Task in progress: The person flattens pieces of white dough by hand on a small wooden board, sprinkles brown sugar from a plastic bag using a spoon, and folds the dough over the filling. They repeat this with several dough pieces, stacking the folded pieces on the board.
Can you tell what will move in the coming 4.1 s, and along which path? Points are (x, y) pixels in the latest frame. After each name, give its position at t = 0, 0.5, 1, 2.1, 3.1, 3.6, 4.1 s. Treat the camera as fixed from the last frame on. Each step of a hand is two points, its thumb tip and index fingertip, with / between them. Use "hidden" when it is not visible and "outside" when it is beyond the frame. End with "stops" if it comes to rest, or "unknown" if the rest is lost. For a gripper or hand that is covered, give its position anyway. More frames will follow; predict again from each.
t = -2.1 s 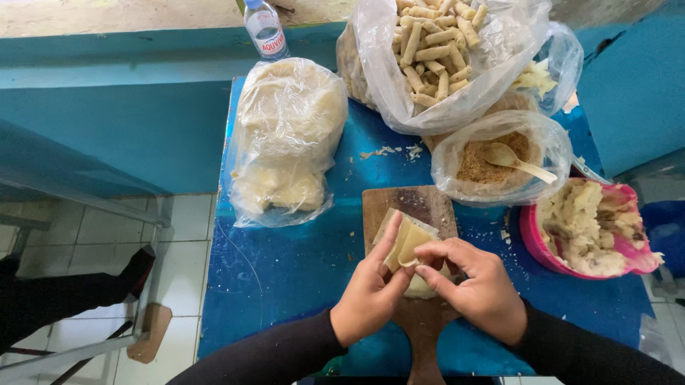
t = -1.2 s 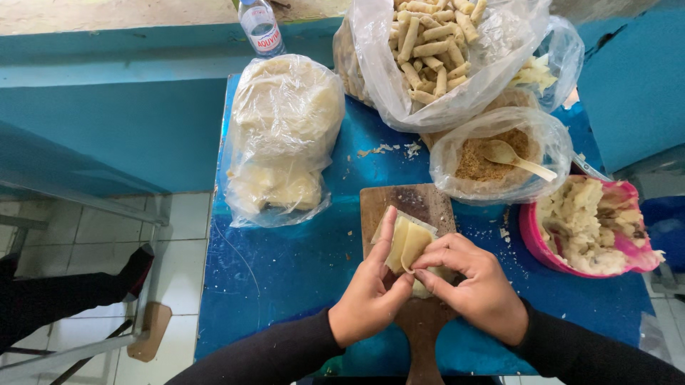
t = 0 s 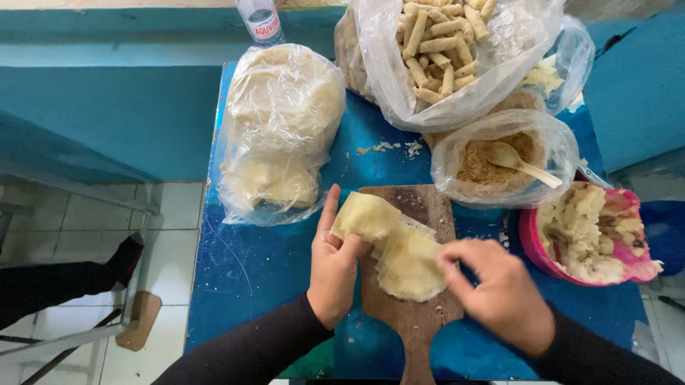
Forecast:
thin pale dough wrapper: (366, 218) (367, 221) (401, 261) (380, 245) (384, 251) (403, 261) (422, 282)
thin pale dough wrapper: (414, 264) (412, 277) (419, 308) hidden hidden hidden hidden
thin pale dough wrapper: hidden hidden (424, 280) (431, 332) (432, 332) (428, 318) (439, 331)
left hand: (362, 235)/(334, 184) (366, 246)/(341, 189) (416, 294)/(395, 220) (376, 259)/(347, 209) (379, 260)/(353, 211) (374, 269)/(364, 216) (418, 333)/(397, 238)
right hand: (445, 268)/(446, 256) (409, 317)/(411, 297) (427, 291)/(432, 270) (429, 355)/(430, 323) (439, 326)/(446, 319) (442, 311)/(441, 299) (435, 321)/(434, 307)

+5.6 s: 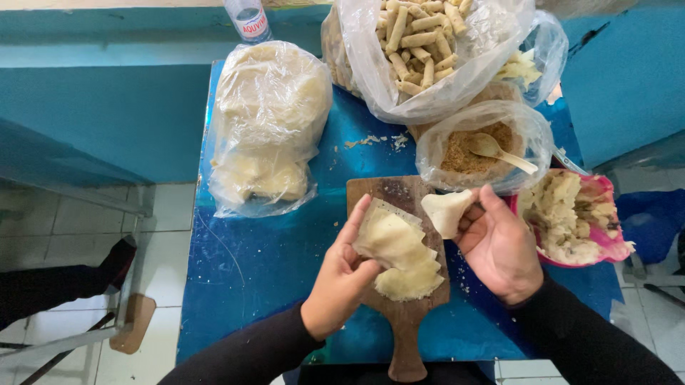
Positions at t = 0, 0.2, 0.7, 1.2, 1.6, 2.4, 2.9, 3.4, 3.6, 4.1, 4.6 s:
thin pale dough wrapper: (385, 237) (360, 254) (333, 280) (412, 313) (418, 301) stops
thin pale dough wrapper: (446, 210) (429, 245) (409, 295) (412, 292) hidden hidden hidden hidden hidden hidden hidden
left hand: (380, 265)/(367, 198) (358, 266)/(344, 215) (335, 298)/(296, 249) (405, 335)/(373, 272) (411, 325)/(395, 272) (405, 327)/(389, 282) (418, 331)/(385, 276) (416, 330)/(387, 274) (413, 321)/(386, 268) (424, 340)/(387, 277) (398, 313)/(375, 264)
right hand: (478, 196)/(460, 196) (436, 263)/(440, 249) (419, 329)/(408, 314) (427, 330)/(423, 280) (428, 315)/(428, 276) (515, 289)/(540, 247) (529, 280)/(562, 223) (530, 289)/(563, 250) (492, 326)/(475, 297) (467, 294)/(433, 278) (443, 272)/(397, 271)

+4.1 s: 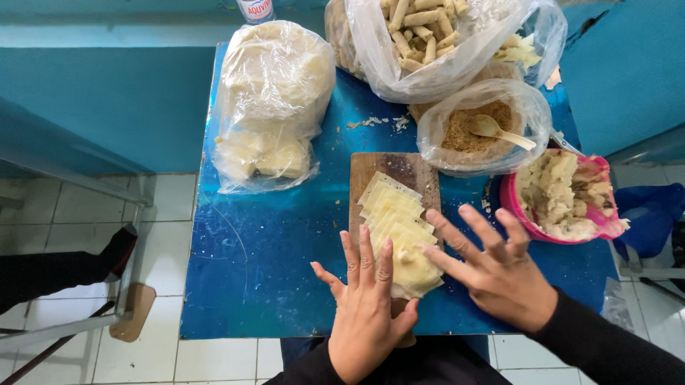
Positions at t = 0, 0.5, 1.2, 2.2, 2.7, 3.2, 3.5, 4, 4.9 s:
left hand: (418, 301)/(384, 238) (394, 276)/(373, 229) stops
right hand: (459, 258)/(427, 242) (437, 239)/(393, 235) (445, 237)/(385, 213) (420, 186)/(379, 181) (441, 229)/(391, 241) (409, 179)/(370, 164) (433, 216)/(371, 194) (429, 184)/(376, 195) (459, 302)/(409, 276)

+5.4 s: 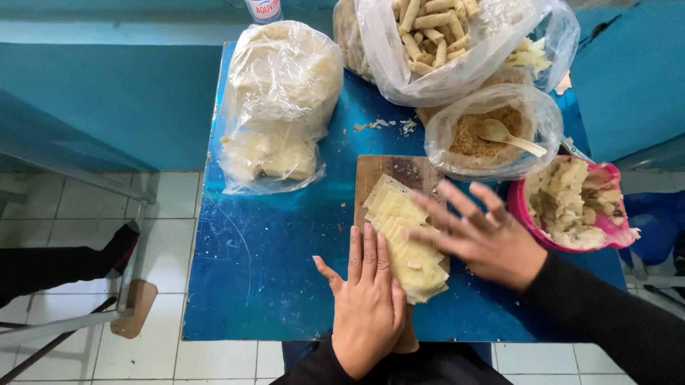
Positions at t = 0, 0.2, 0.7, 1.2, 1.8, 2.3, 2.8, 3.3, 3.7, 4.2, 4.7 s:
left hand: (396, 281)/(377, 235) (396, 281)/(376, 234) (396, 281)/(376, 234) (394, 281)/(376, 233) (395, 280)/(377, 234) (397, 280)/(377, 235) (397, 282)/(374, 236) (434, 332)/(411, 264) (425, 329)/(407, 262) (417, 315)/(388, 254) (414, 309)/(393, 250)
right hand: (458, 229)/(404, 223) (461, 237)/(406, 233) (421, 195)/(380, 192) (416, 191)/(385, 165) (448, 208)/(406, 190) (441, 213)/(413, 184) (441, 218)/(421, 191) (450, 241)/(422, 197) (449, 239)/(418, 199) (462, 280)/(421, 255) (522, 186)/(539, 160)

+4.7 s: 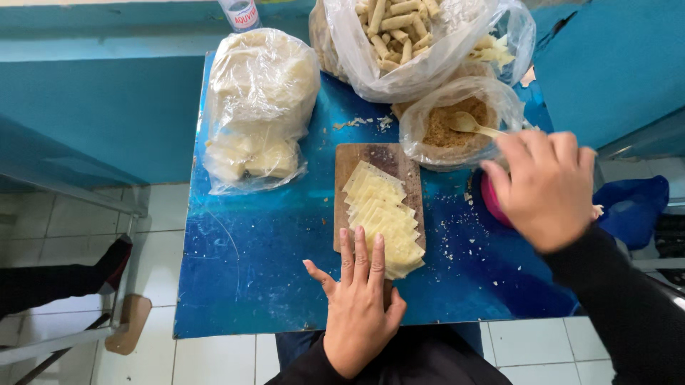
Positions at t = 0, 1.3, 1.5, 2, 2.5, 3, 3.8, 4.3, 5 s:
cream plastic spoon: (476, 127) (484, 118) (461, 167) (417, 249) (492, 128) (483, 113) (419, 249) (464, 122) (464, 122)
left hand: (396, 291)/(372, 234) (373, 255)/(362, 242) (373, 256)/(362, 249) (370, 258)/(357, 251) (372, 260)/(366, 255) (371, 259)/(365, 248) (371, 260)/(364, 246) (380, 254)/(374, 244) (381, 259)/(384, 238)
right hand: (487, 167)/(500, 142) (518, 104)/(506, 107) (501, 151)/(487, 152) (452, 267)/(435, 255) (511, 133)/(510, 134) (504, 96)/(497, 98) (457, 271)/(438, 258) (466, 153)/(471, 115) (413, 265)/(421, 256)

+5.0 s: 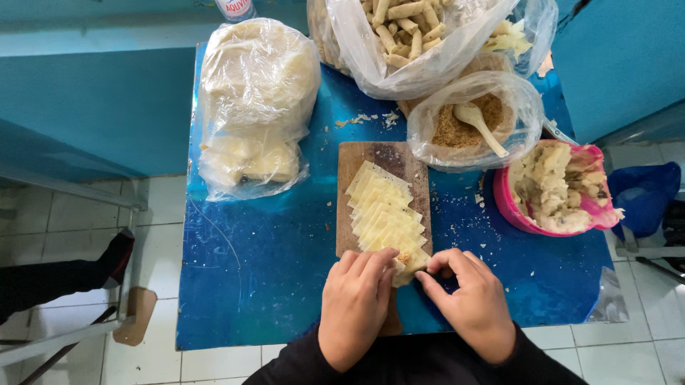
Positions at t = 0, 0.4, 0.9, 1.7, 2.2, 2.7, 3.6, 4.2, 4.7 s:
thin pale dough wrapper: (404, 261) (402, 262) (402, 262) (397, 263) (398, 264) (400, 256) (396, 248) (397, 244) (395, 242)
left hand: (390, 273)/(393, 251) (391, 273)/(393, 252) (390, 272)/(391, 252) (389, 282)/(396, 269) (397, 293)/(393, 272) (393, 263)/(388, 256) (378, 256)/(381, 249) (373, 261)/(380, 250) (371, 260)/(377, 249)
right hand: (422, 275)/(432, 266) (421, 274)/(425, 265) (420, 274)/(430, 258) (413, 276)/(418, 250) (415, 280)/(406, 264) (407, 264)/(415, 259) (409, 250)/(407, 241) (407, 250)/(402, 242) (405, 245)/(401, 237)

